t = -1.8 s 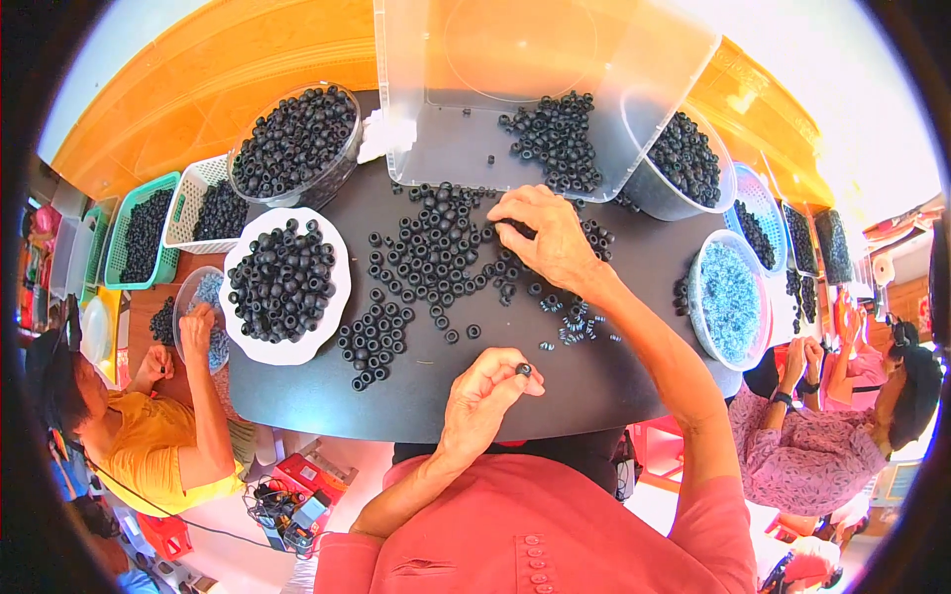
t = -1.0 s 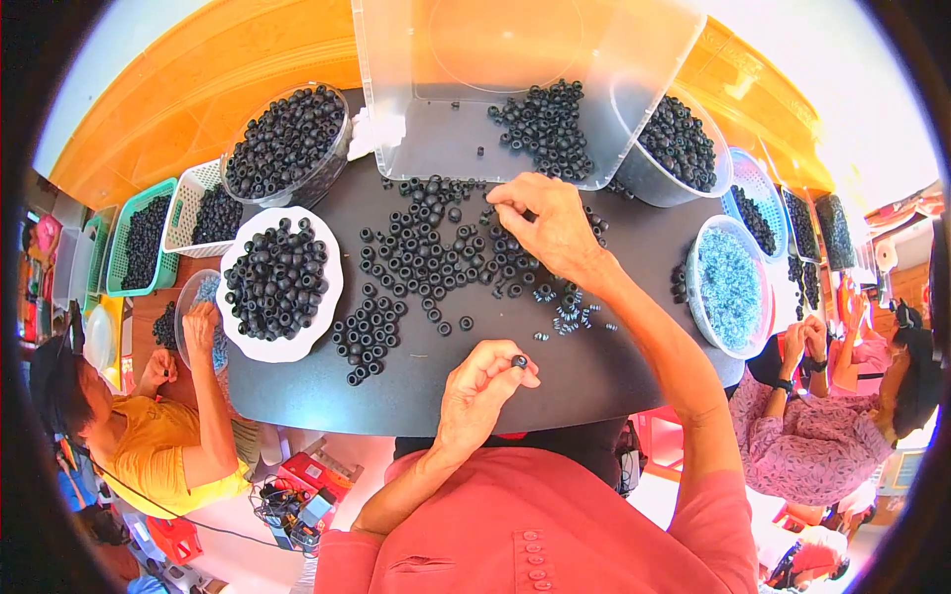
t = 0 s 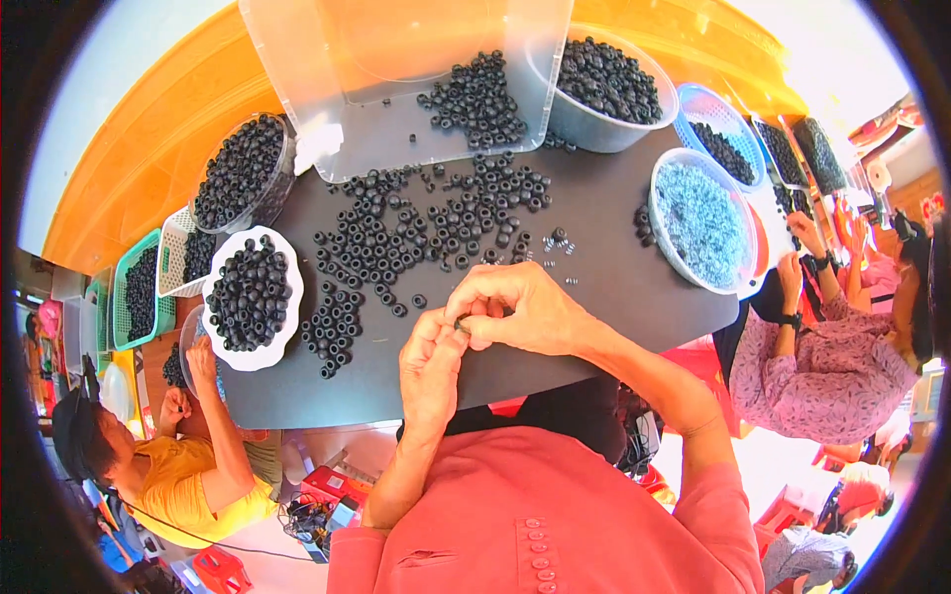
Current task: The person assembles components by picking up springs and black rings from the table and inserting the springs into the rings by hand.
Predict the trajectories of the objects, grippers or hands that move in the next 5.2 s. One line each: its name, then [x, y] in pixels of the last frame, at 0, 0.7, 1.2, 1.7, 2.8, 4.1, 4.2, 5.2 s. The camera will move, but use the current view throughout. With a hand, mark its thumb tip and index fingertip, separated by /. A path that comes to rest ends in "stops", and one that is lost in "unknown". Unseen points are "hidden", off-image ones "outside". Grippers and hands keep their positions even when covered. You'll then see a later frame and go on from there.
black plastic ring: [458, 324] [469, 326] [471, 326] [472, 322] [481, 318] [479, 323] [481, 322] hidden
left hand: [457, 333]/[463, 314] [463, 334]/[467, 317] [470, 334]/[471, 316] [472, 330]/[475, 311] [481, 327]/[480, 318] [461, 326]/[479, 313] stops
right hand: [470, 329]/[464, 319] [482, 319]/[470, 315] [486, 325]/[474, 318] [487, 328]/[469, 310] [492, 331]/[483, 305] [481, 331]/[479, 304] [481, 331]/[479, 305] [528, 186]/[523, 170]

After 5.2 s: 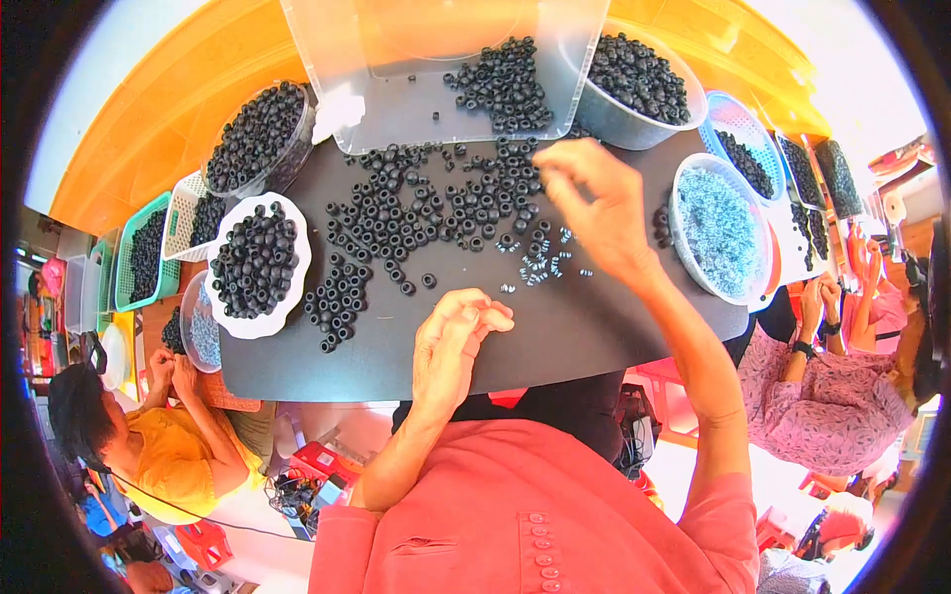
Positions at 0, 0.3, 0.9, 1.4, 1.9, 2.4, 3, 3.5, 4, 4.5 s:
black plastic ring: [475, 244] [470, 244] [473, 300] [485, 315] [473, 313] stops
small black plastic insert: [462, 245] [462, 245] [462, 245] [462, 245] [462, 245] [462, 245] [462, 245] [477, 259] [481, 305] [482, 305]
left hand: [466, 310]/[486, 301] [468, 315]/[486, 305] [474, 312]/[465, 284] [481, 321]/[487, 310] [468, 319]/[472, 302] [470, 314]/[476, 296] stops
right hand: [551, 175]/[547, 158] [483, 256]/[474, 237] [491, 302]/[480, 289] [541, 280]/[538, 278] [504, 264]/[496, 250] [496, 293]/[490, 286] [485, 272]/[481, 259] [482, 269]/[471, 252] [493, 308]/[477, 300] [496, 310]/[479, 297]

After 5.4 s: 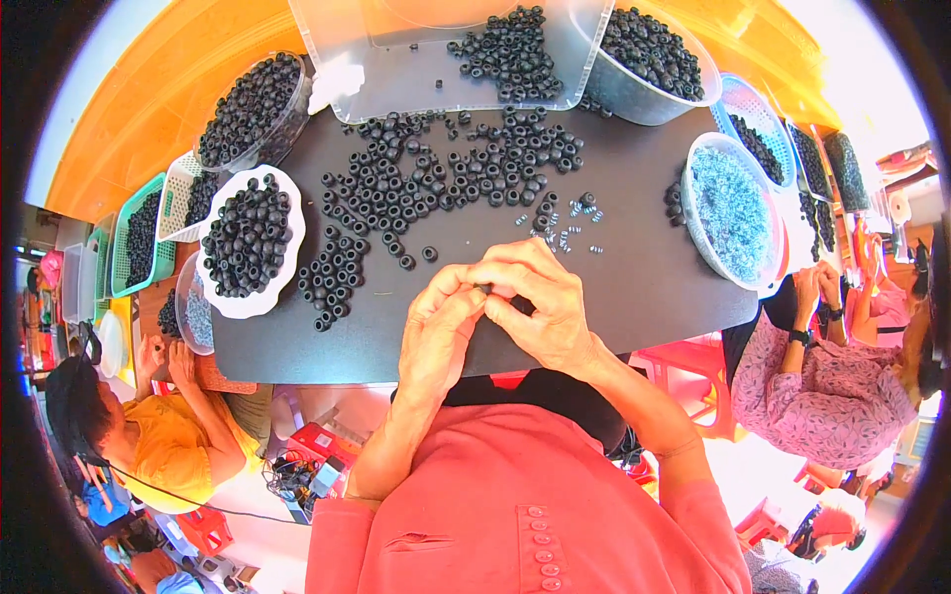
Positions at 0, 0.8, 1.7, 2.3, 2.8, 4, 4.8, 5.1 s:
black plastic ring: hidden hidden [451, 207] [469, 264] [480, 284] [485, 293] [477, 283] [481, 284]
small metal spring: hidden hidden hidden hidden hidden hidden [505, 242] [486, 281]
left hand: [475, 293]/[486, 276] [439, 285]/[467, 273] [468, 288]/[496, 278] [459, 289]/[456, 261] [487, 294]/[485, 262] [472, 295]/[490, 276] [471, 291]/[486, 277] [477, 289]/[493, 272]
right hand: [488, 298]/[479, 268] [494, 292]/[501, 271] [467, 216]/[452, 199] [487, 273]/[485, 256] [498, 283]/[500, 278] [496, 307]/[488, 278] [512, 249]/[507, 238] [501, 287]/[484, 274]

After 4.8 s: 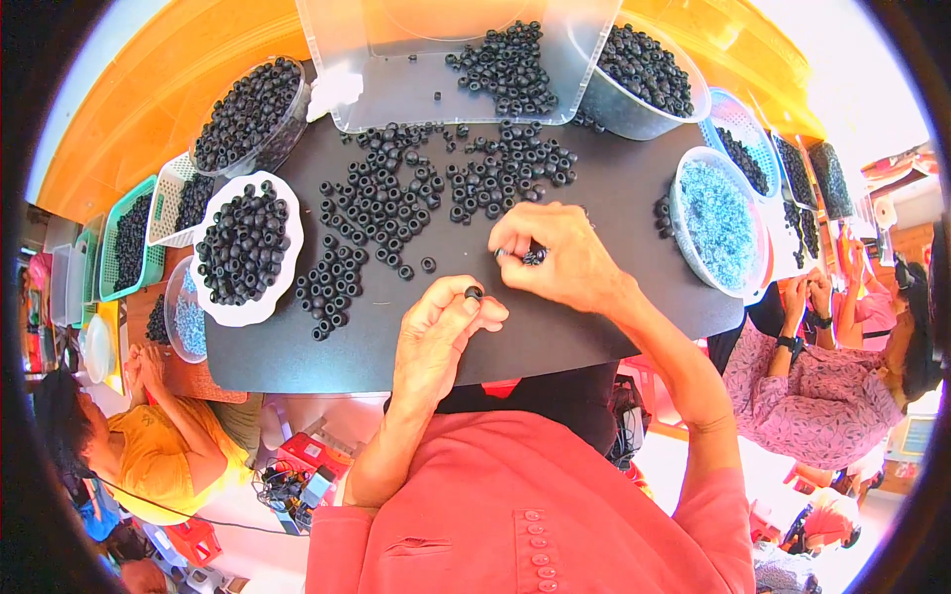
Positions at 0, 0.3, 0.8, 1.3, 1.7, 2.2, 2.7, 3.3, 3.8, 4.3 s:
small metal spring: [501, 254] [483, 292] hidden hidden hidden hidden hidden hidden hidden hidden
right hand: [508, 260]/[503, 250] [498, 297]/[482, 285] [492, 297]/[488, 291] [468, 233]/[465, 220] [492, 277]/[480, 268] [495, 295]/[476, 288] [494, 296]/[481, 278] [500, 293]/[486, 276] [504, 288]/[490, 278] [497, 304]/[482, 269]

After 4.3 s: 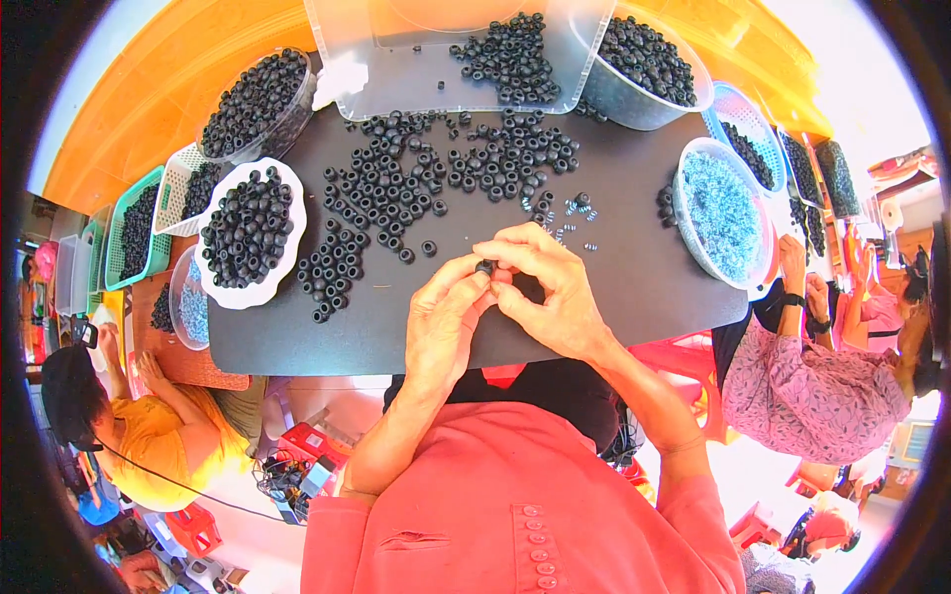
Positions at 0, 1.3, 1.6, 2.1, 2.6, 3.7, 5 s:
black plastic ring: [486, 267] [646, 59] hidden hidden hidden hidden hidden
black plastic ring: hidden hidden hidden hidden [453, 193] [479, 285] [475, 277]
left hand: [474, 280]/[489, 258] [464, 273]/[498, 267] [465, 275]/[500, 277] [468, 276]/[505, 279] [472, 278]/[501, 280] [488, 291]/[490, 263] [475, 293]/[476, 271]
right hand: [497, 288]/[482, 252] [634, 70]/[643, 51] [500, 155]/[489, 142] [473, 204]/[458, 177] [467, 200]/[461, 187] [494, 290]/[498, 278] [497, 294]/[495, 282]

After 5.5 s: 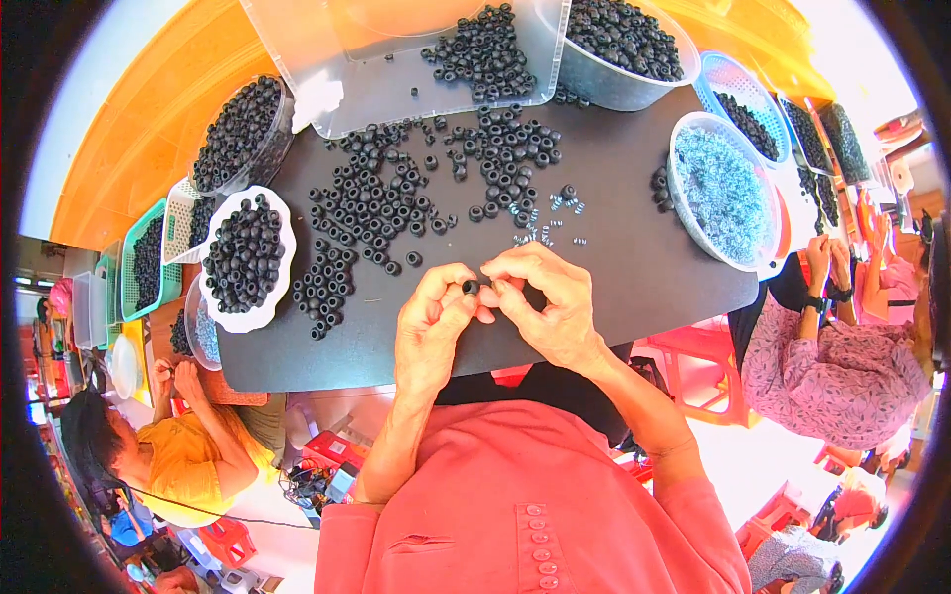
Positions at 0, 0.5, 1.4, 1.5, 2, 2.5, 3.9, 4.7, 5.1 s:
small metal spring: hidden hidden [512, 218] [512, 218] [505, 220] hidden hidden [463, 290] [464, 289]
left hand: [470, 295]/[476, 278] [462, 301]/[462, 281] [456, 298]/[460, 282] [456, 299]/[460, 283] [458, 298]/[461, 284] [460, 299]/[465, 287] [449, 297]/[453, 281] [455, 305]/[455, 284] [459, 300]/[463, 280]
right hand: [497, 287]/[491, 270] [500, 251]/[497, 239] [524, 224]/[518, 215] [533, 225]/[529, 216] [519, 222]/[515, 214] [505, 224]/[495, 212] [509, 274]/[500, 259] [479, 292]/[466, 280] [476, 292]/[466, 280]

